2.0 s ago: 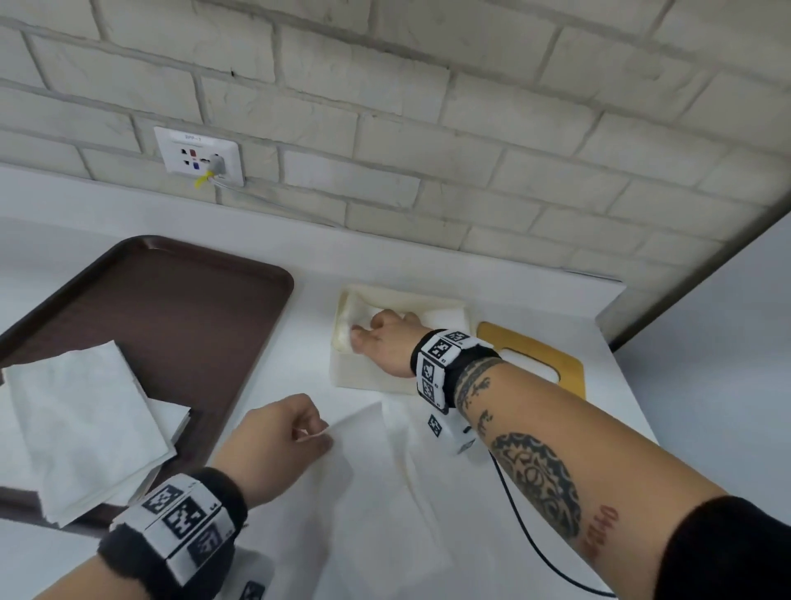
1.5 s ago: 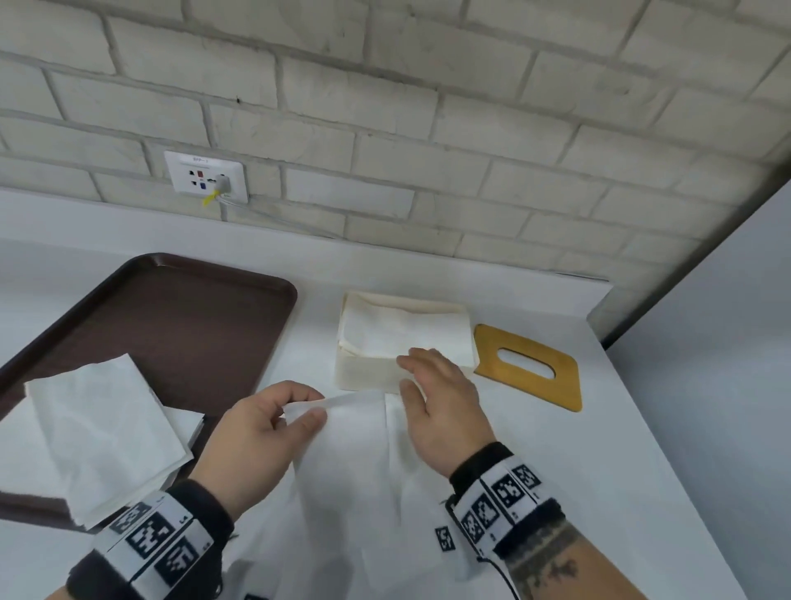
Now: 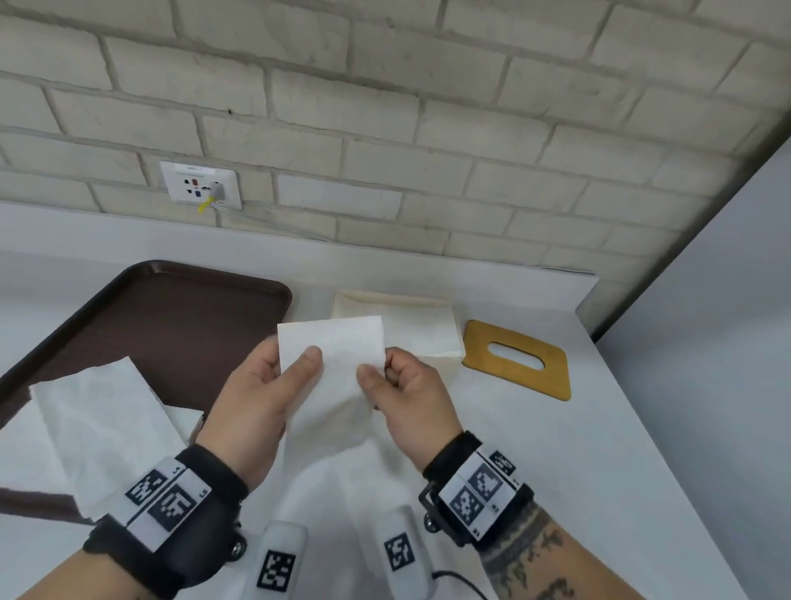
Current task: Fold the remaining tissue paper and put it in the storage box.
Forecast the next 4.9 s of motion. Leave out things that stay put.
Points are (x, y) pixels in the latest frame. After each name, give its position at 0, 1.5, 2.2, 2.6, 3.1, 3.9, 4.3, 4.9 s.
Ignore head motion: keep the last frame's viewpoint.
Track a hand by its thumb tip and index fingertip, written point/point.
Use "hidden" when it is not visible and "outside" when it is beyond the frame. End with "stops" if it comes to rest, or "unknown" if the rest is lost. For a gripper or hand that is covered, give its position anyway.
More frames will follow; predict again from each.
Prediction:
white tissue paper: (331, 390) (390, 432) (384, 432) (361, 426) (247, 413) (354, 423) (373, 436) (397, 428)
left hand: (325, 350)/(323, 341) (339, 371)/(358, 366) (352, 363)/(392, 370) (329, 378)/(353, 379) (216, 376)/(239, 374) (306, 356)/(360, 366) (356, 383)/(375, 373) (345, 434)/(351, 405)
right hand: (359, 368)/(354, 372) (425, 402)/(435, 358) (394, 416)/(405, 370) (385, 408)/(400, 372) (396, 441)/(403, 450) (374, 397)/(400, 347) (376, 412)/(412, 350) (452, 440)/(458, 430)

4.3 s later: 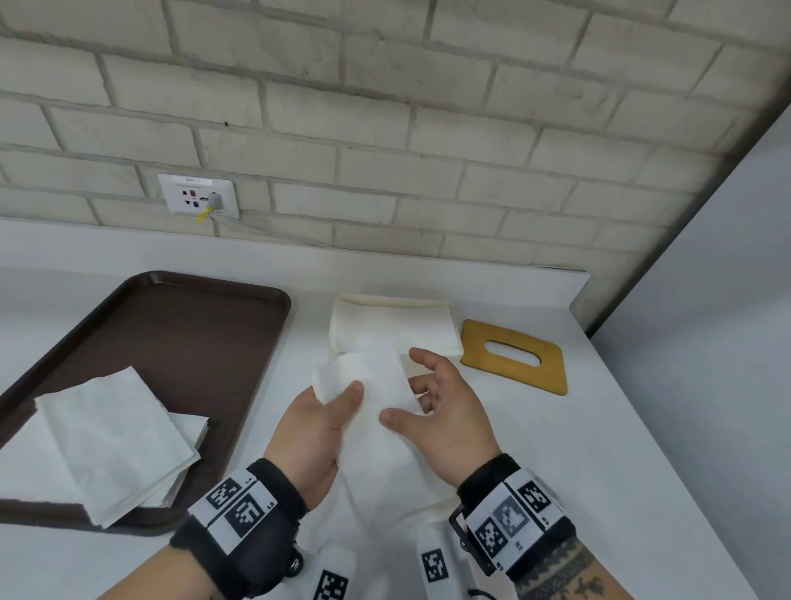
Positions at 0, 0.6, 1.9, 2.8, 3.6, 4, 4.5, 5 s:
white tissue paper: (377, 433) (402, 425) (398, 423) (389, 325) (391, 330) (405, 329) (399, 336) (395, 332)
stack of white tissue paper: (115, 440) (115, 440) (115, 440) (115, 440) (115, 440) (137, 437) (151, 432) (135, 430)
left hand: (359, 382)/(377, 372) (349, 433)/(354, 404) (333, 408)/(326, 429) (350, 328)/(358, 305) (316, 347)/(327, 334) (68, 405)/(63, 387) (112, 425)/(42, 407) (100, 398)/(87, 400)
right hand: (380, 410)/(412, 349) (454, 435)/(459, 425) (446, 405)/(447, 385) (424, 324)/(426, 290) (367, 341)/(367, 339) (369, 341)/(366, 347) (359, 340)/(370, 341) (259, 364)/(262, 332)

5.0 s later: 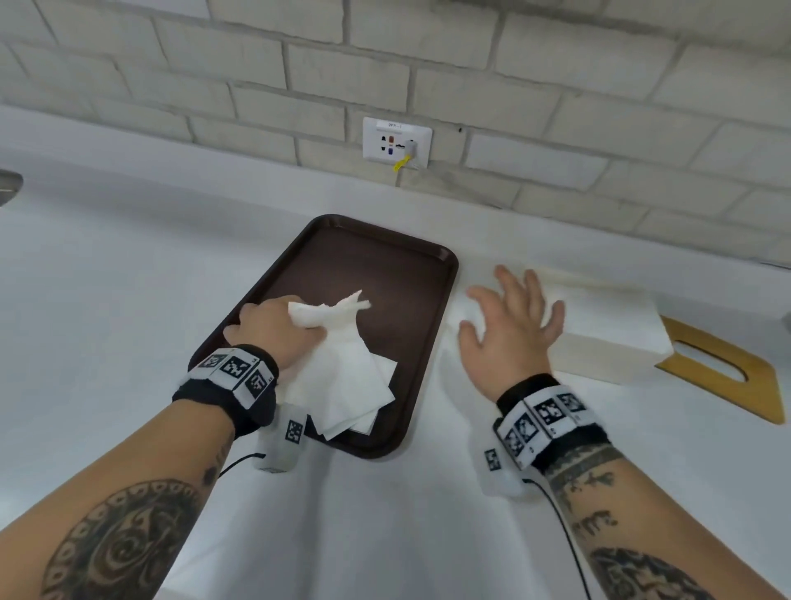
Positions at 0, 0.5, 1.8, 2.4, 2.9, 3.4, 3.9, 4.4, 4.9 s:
stack of white tissue paper: (331, 359) (453, 367) (416, 328) (486, 358) (592, 441) (569, 445) (572, 430) (586, 432) (589, 443)
left hand: (320, 326)/(309, 326) (444, 345)/(446, 323) (320, 293)/(315, 292) (467, 289)/(476, 291) (583, 427)/(590, 406) (529, 454)/(530, 400) (540, 436)/(545, 407) (541, 424)/(554, 419) (564, 415)/(561, 369)
right hand: (466, 323)/(466, 291) (454, 372)/(456, 357) (414, 320)/(418, 318) (514, 370)/(502, 355) (651, 457)/(639, 395) (652, 483)/(660, 455) (644, 467)/(654, 454) (660, 456)/(675, 451) (670, 474)/(676, 442)

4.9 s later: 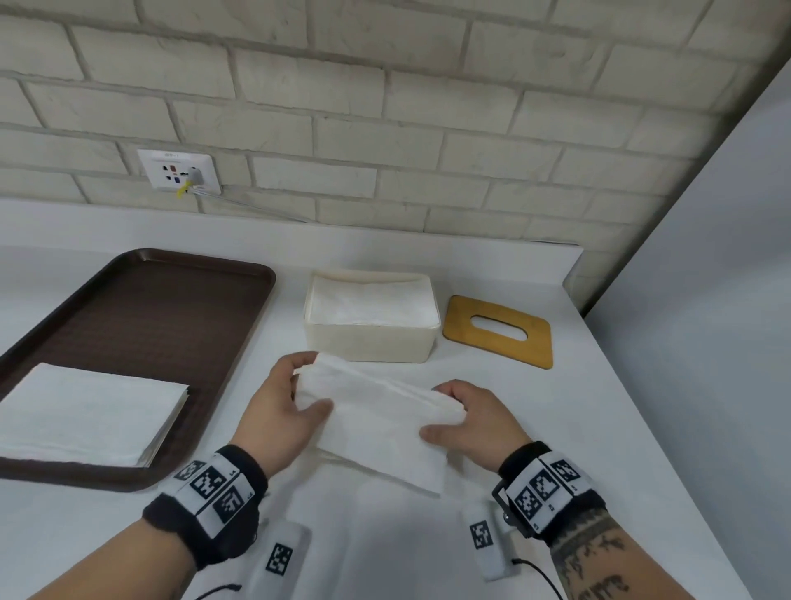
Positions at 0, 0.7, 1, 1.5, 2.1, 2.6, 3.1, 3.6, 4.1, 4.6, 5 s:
stack of white tissue paper: (377, 421) (373, 390) (373, 410) (381, 415) (375, 415) (369, 384) (377, 408) (374, 413) (369, 307) (366, 295) (369, 300)
left hand: (327, 399)/(319, 357) (362, 389)/(347, 374) (358, 382)/(338, 379) (333, 359)/(352, 384) (332, 358)/(371, 380) (333, 370)/(321, 351) (326, 425)/(330, 417) (313, 401)/(317, 410) (307, 283)/(300, 318) (327, 278)/(305, 296) (347, 300)/(347, 286)
right hand: (420, 430)/(427, 400) (370, 399)/(380, 362) (399, 377)/(398, 365) (416, 365)/(420, 367) (400, 369)/(410, 375) (406, 408)/(414, 394) (415, 428)/(418, 395) (425, 402)/(425, 396) (425, 298)/(424, 298) (409, 291)/(421, 289) (392, 308)/(394, 291)

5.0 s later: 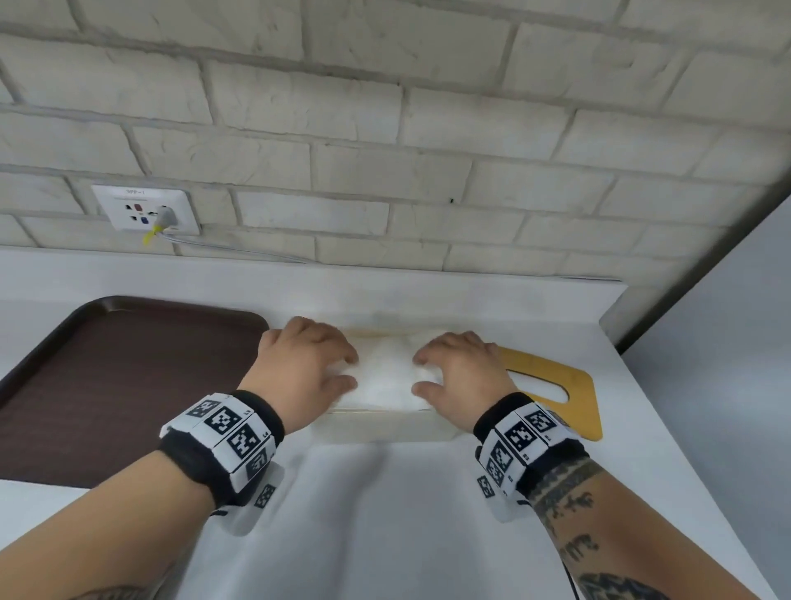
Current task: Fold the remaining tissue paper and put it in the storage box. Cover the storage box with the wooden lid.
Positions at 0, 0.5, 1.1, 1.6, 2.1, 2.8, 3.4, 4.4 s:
stack of white tissue paper: (384, 374) (385, 378) (386, 377) (385, 376) (381, 379) (395, 375) (392, 375) (369, 367)
slotted wooden lid: (544, 390) (544, 390) (544, 390) (544, 390) (544, 390) (544, 390) (530, 347) (382, 369)
left hand: (357, 378)/(357, 357) (353, 393)/(356, 374) (362, 380)/(356, 340) (362, 375)/(360, 325) (345, 357)/(328, 362) (333, 377)/(336, 376) (314, 386)/(342, 373) (341, 339)/(325, 325)
right hand: (413, 383)/(414, 357) (420, 391)/(429, 393) (416, 370)/(414, 337) (424, 347)/(421, 349) (414, 366)/(422, 340) (471, 348)/(468, 331) (529, 384)/(528, 351) (383, 418)/(371, 372)

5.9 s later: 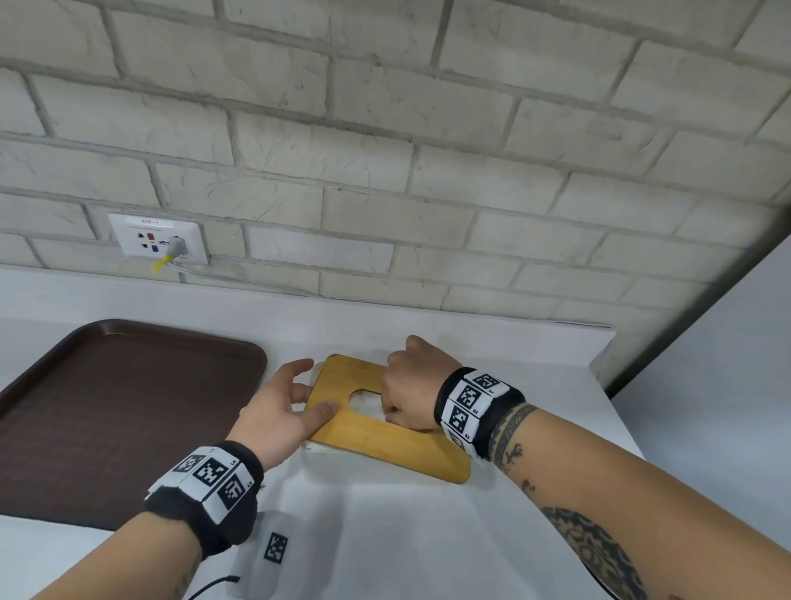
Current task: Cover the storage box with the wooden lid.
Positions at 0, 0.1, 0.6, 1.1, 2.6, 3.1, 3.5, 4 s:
stack of white tissue paper: (366, 403) (365, 402) (374, 411) (376, 403) (390, 399) stops
slotted wooden lid: (383, 417) (383, 415) (387, 421) (399, 417) (397, 411) (398, 410) (392, 411) (402, 418)
cream storage box: (373, 455) (373, 455) (373, 455) (373, 455) (373, 455) (373, 455) (414, 490) (451, 520)
left hand: (338, 402)/(315, 360) (338, 403)/(314, 361) (354, 439)/(350, 373) (381, 464)/(359, 356) (371, 399)/(351, 402) (348, 380)/(345, 380) (348, 431)/(321, 376) (341, 433)/(317, 398)
right hand: (382, 411)/(397, 415) (380, 408)/(399, 415) (378, 387)/(390, 396) (382, 390)/(394, 397) (422, 395)/(422, 400) (432, 384)/(434, 389) (426, 447)/(441, 389) (429, 441)/(451, 389)

